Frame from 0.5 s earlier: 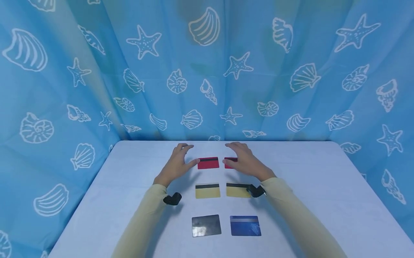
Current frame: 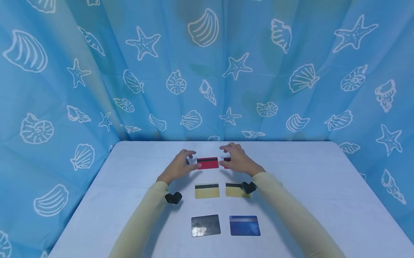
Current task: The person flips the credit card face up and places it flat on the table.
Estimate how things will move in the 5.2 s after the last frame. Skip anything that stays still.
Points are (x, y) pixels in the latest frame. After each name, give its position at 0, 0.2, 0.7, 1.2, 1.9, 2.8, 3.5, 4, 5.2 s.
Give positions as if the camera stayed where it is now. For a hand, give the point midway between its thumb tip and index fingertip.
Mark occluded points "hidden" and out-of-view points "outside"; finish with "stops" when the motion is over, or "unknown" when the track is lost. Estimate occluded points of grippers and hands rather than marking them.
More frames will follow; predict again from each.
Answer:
left hand: (202, 158) (203, 160) (203, 160) (203, 162) (204, 163) (203, 162) (204, 162) (204, 162) (215, 160)

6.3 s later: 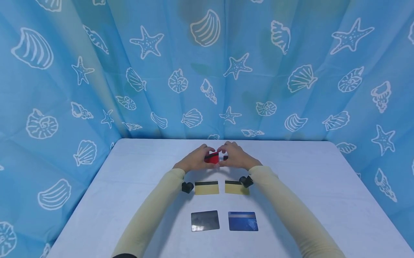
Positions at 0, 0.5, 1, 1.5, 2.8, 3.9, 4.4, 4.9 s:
left hand: (219, 158) (219, 157) (219, 157) (217, 155) (218, 154) (209, 154) (207, 155) (206, 158)

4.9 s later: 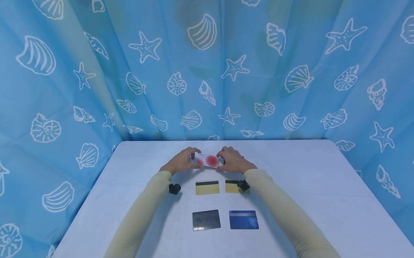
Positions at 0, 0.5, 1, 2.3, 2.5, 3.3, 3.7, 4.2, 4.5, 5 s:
left hand: (206, 158) (205, 161) (204, 162) (205, 163) (205, 163) (206, 157) (215, 156) (221, 159) (224, 160) (227, 160)
right hand: (219, 162) (218, 163) (218, 163) (218, 164) (219, 164) (233, 154) (241, 155) (245, 158) stops

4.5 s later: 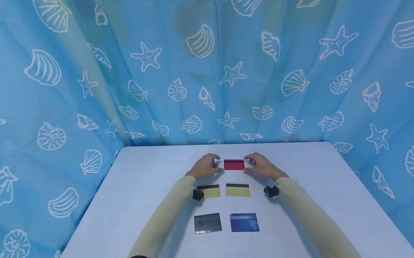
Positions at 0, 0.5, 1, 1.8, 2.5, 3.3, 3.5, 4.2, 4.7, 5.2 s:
left hand: (224, 163) (227, 163) (228, 164) (228, 166) (229, 166) (229, 166) (228, 166) (229, 166) (231, 164) (234, 163)

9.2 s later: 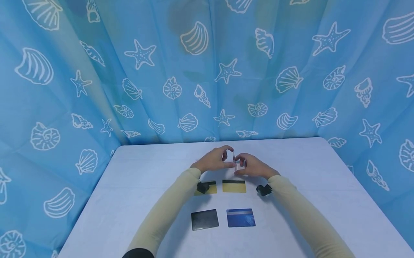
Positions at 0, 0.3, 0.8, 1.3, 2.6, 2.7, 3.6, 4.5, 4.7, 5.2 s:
left hand: (236, 157) (235, 156) (233, 156) (230, 157) (228, 161) (228, 161) stops

